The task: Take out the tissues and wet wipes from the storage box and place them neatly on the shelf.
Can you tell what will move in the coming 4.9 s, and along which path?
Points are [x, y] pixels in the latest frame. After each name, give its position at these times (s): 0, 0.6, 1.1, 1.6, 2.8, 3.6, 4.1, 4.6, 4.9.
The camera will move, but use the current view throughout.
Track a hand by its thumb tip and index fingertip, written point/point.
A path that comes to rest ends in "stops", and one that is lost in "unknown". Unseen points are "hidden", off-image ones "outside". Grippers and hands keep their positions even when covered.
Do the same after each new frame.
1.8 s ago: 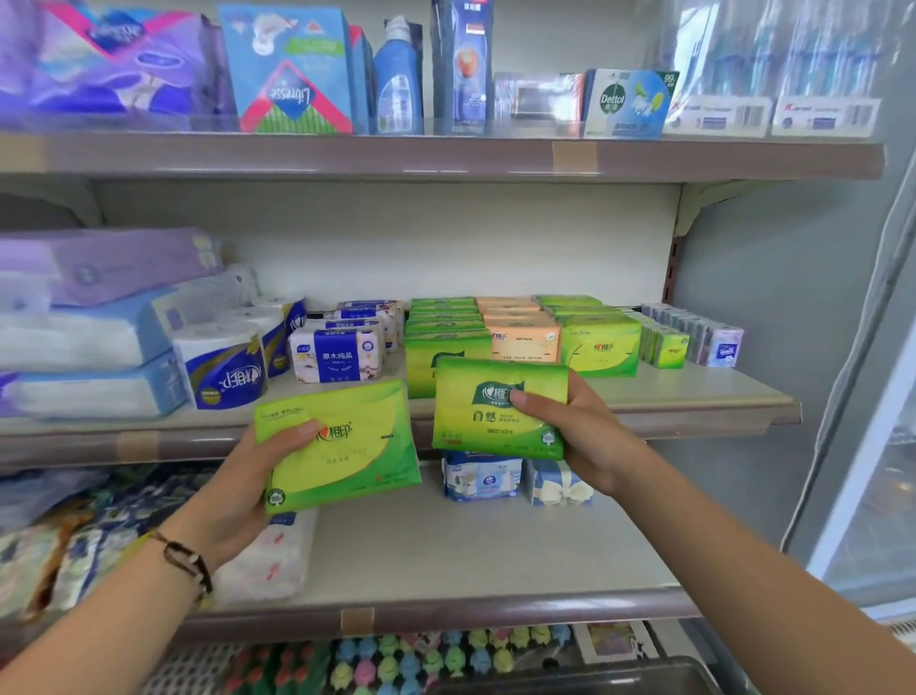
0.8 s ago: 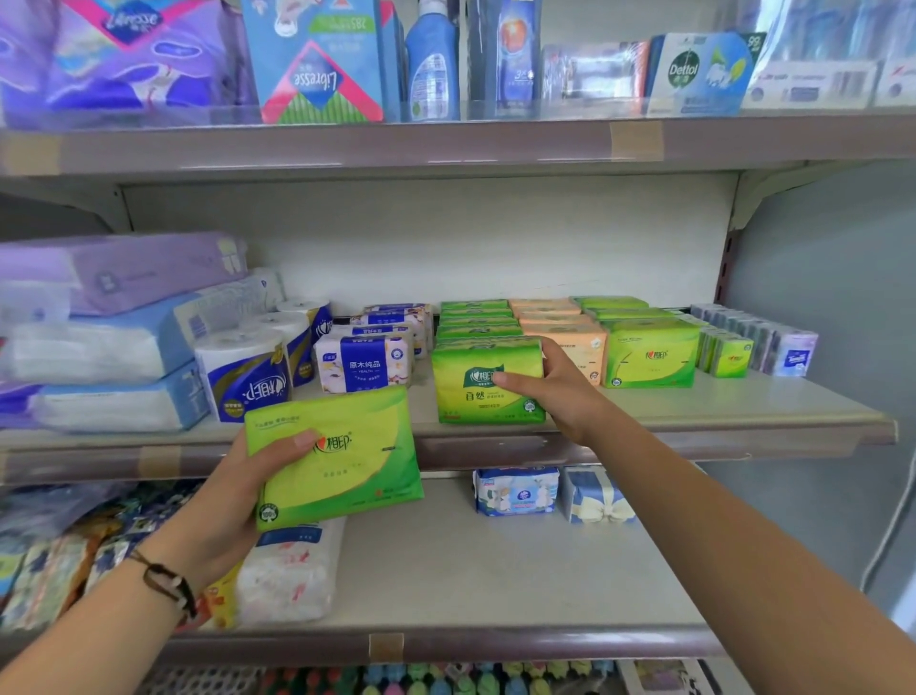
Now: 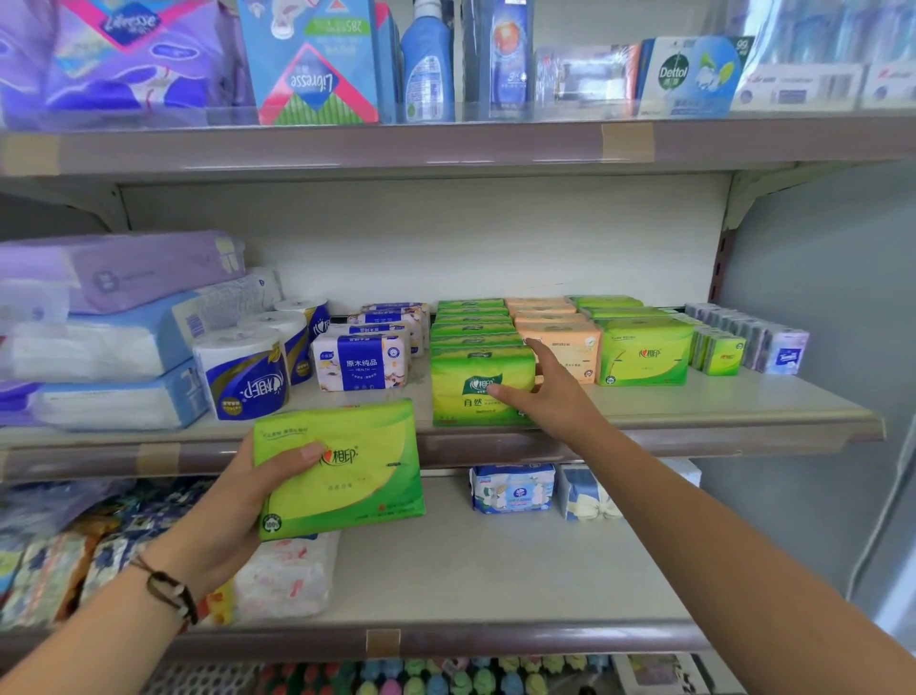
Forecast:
green tissue pack with red heart logo: [339, 467] [393, 454] [573, 454] [683, 378] [674, 373] stops
left hand: [317, 465]/[326, 410] [377, 453]/[372, 400] [588, 448]/[536, 378] [669, 381]/[602, 336] [629, 392]/[590, 348] outside/[586, 661] outside outside outside
right hand: [491, 382]/[522, 334] [497, 400]/[505, 374] [625, 458]/[614, 422] [732, 375]/[718, 351] [721, 369]/[734, 327] outside outside outside outside

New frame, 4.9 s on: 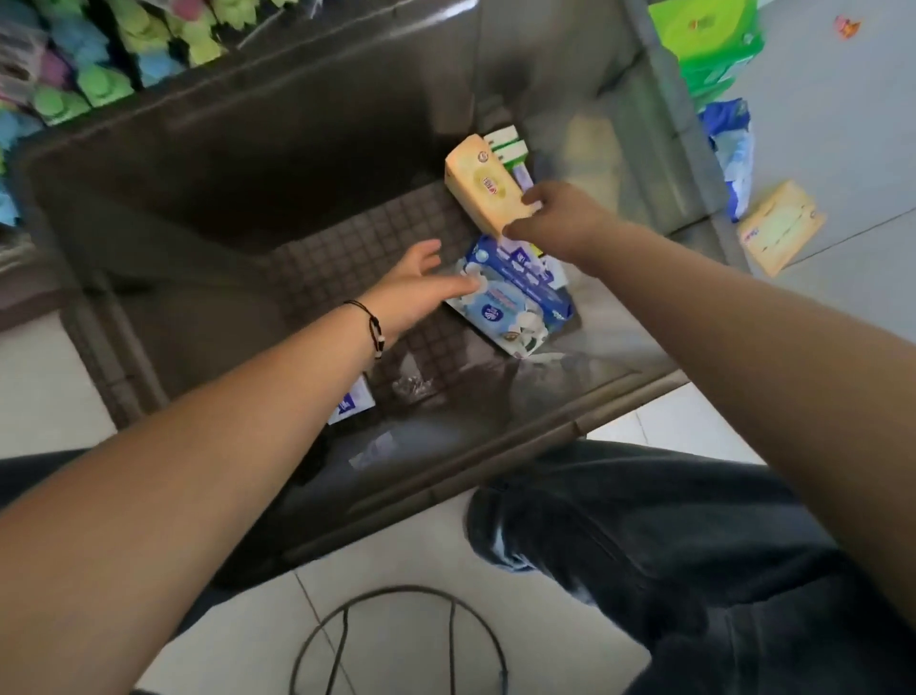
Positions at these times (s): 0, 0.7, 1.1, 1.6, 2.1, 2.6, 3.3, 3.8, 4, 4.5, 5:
orange tissue pack: [487, 186] [482, 180] [482, 185] [490, 195] outside hidden hidden hidden hidden hidden hidden
blue wet wipes pack: [508, 298] [510, 294] [504, 300] [391, 285] outside hidden hidden hidden hidden hidden hidden
left hand: [485, 281]/[444, 244] [507, 312]/[495, 278] [506, 319]/[479, 286] [392, 294]/[375, 270] outside unknown
right hand: [505, 226]/[521, 198] [487, 226]/[518, 190] [487, 229]/[518, 189] [510, 186]/[542, 146] outside unknown

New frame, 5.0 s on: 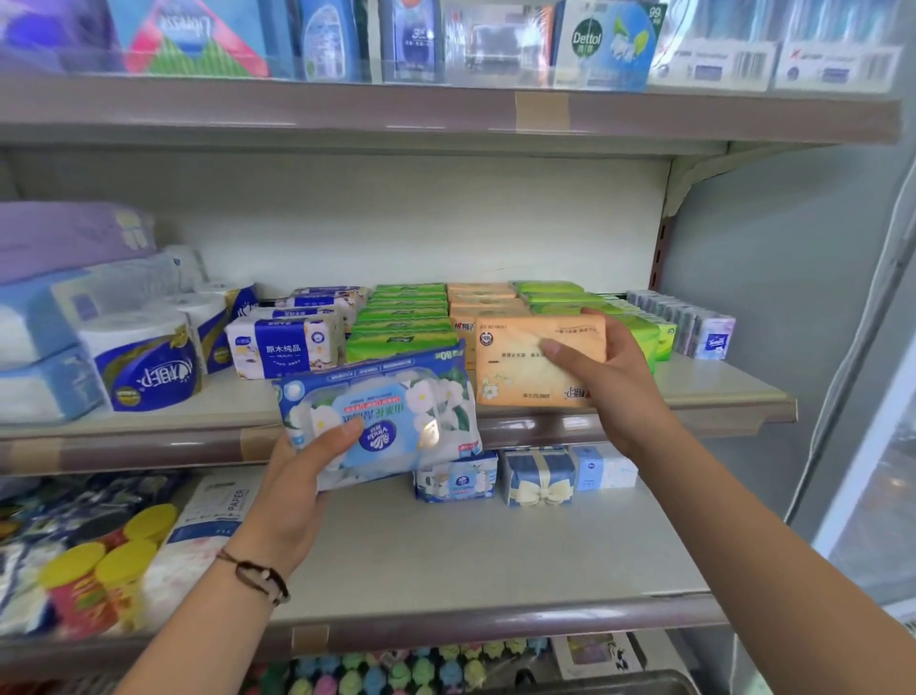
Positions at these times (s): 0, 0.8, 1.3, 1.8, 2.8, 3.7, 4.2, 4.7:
orange tissue pack: [540, 361] [543, 362] [512, 348] [506, 362] [494, 356] [499, 350] stops
blue wet wipes pack: [378, 414] [386, 403] [374, 400] [377, 405] [399, 422] [518, 452] [599, 528] [528, 648]
left hand: [370, 434]/[361, 392] [373, 413]/[362, 374] [360, 411]/[351, 372] [366, 418]/[357, 380] [394, 438]/[383, 399] [513, 484]/[500, 443] [542, 578]/[500, 400] [512, 694]/[480, 582]
right hand: [546, 345]/[575, 314] [545, 347]/[582, 315] [516, 338]/[545, 306] [497, 362]/[515, 323] [508, 350]/[512, 321] [512, 501]/[527, 440] [600, 569]/[594, 453] [539, 665]/[538, 513]

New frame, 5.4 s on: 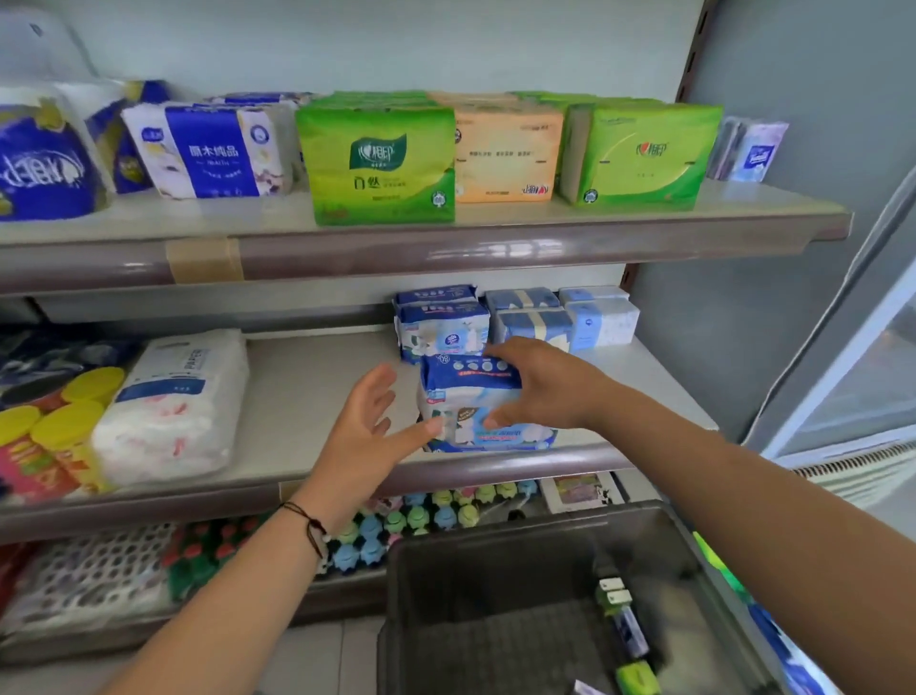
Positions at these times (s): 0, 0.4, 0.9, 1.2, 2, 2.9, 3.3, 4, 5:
blue wet wipes pack: [484, 404] [471, 383] [456, 365] [448, 358] stops
lilac Tempo pocket tissue pack: [588, 689] [588, 689] [588, 689] [588, 689] [588, 689] [588, 689] [588, 689] outside [565, 575]
lilac Tempo pocket tissue pack: [631, 632] [631, 632] [631, 632] [631, 632] [631, 632] [631, 632] [631, 632] [630, 616] [618, 597]
left hand: [441, 424]/[398, 360] [446, 399]/[405, 354] [443, 386]/[411, 342] [441, 386]/[412, 345] [452, 405]/[427, 359] [614, 658]/[584, 566] outside/[593, 614] outside/[596, 660] [563, 591]/[562, 592]
right hand: [484, 421]/[484, 344] [475, 396]/[472, 340] [462, 378]/[458, 330] [455, 366]/[451, 320] [492, 383]/[494, 333] outside/[684, 630] outside/[690, 649] [639, 643]/[647, 629] [632, 622]/[633, 614]

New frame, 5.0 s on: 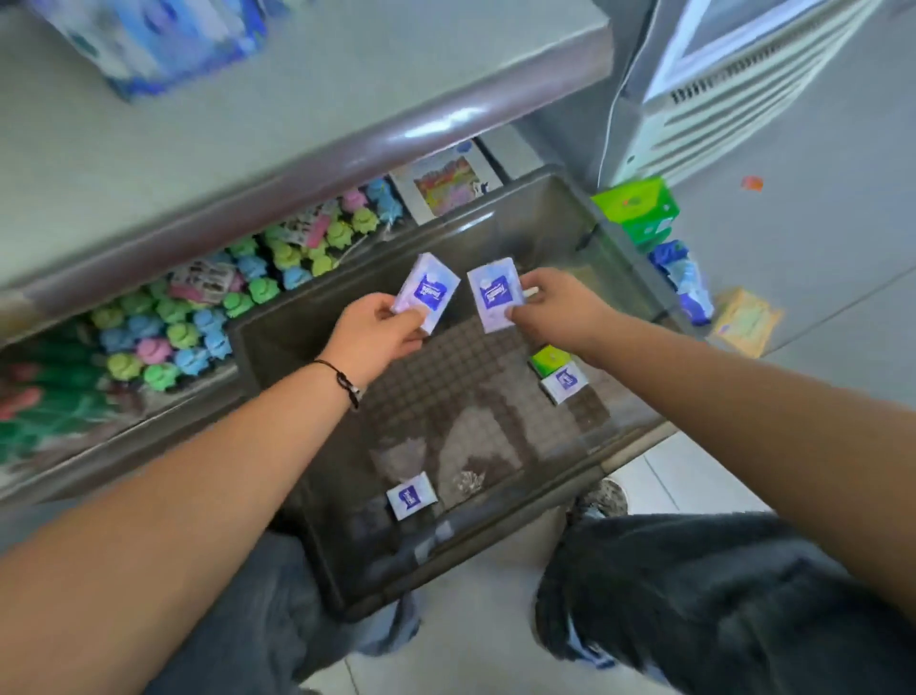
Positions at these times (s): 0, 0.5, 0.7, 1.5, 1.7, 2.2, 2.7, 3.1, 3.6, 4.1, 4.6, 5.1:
lilac Tempo pocket tissue pack: [426, 292] outside outside hidden hidden hidden hidden hidden hidden hidden hidden hidden
lilac Tempo pocket tissue pack: [497, 294] outside outside outside hidden hidden hidden outside outside outside stops
left hand: [423, 309]/[420, 311] [301, 51]/[293, 15] outside unknown
right hand: [507, 313]/[510, 305] [447, 15]/outside outside unknown

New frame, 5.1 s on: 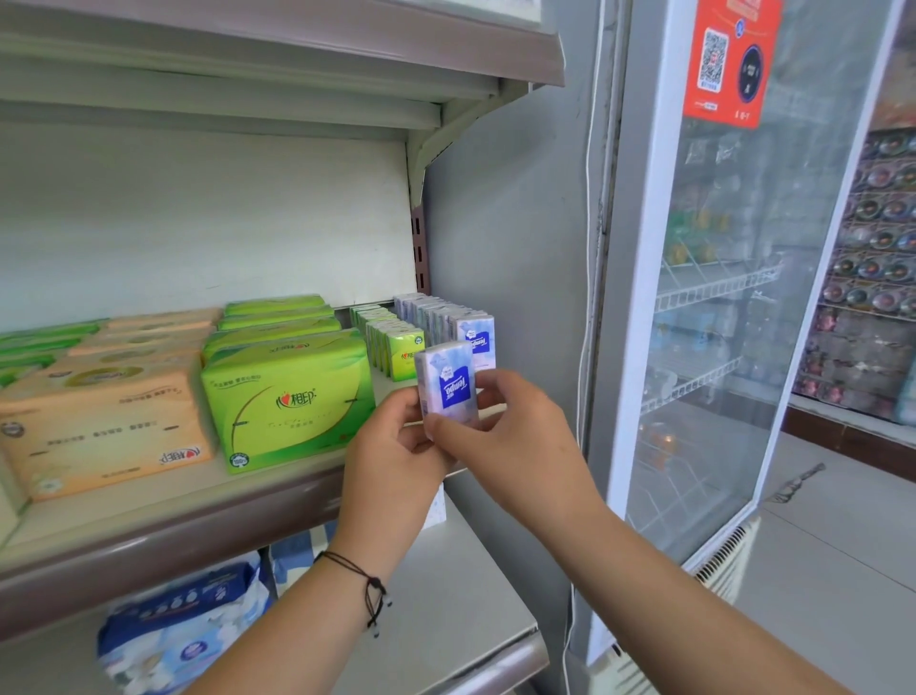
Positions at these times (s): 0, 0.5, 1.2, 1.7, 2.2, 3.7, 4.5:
lilac Tempo pocket tissue pack: [449, 384] [488, 346] [482, 347] [482, 342] [482, 346] hidden hidden
left hand: [464, 439]/[455, 399] [467, 431]/[429, 366] [438, 454]/[402, 383] [426, 467]/[382, 390] [430, 482]/[388, 404] outside outside
right hand: [432, 417]/[455, 381] [477, 375]/[497, 359] [477, 367]/[478, 351] [471, 367]/[484, 347] [478, 370]/[512, 347] outside outside

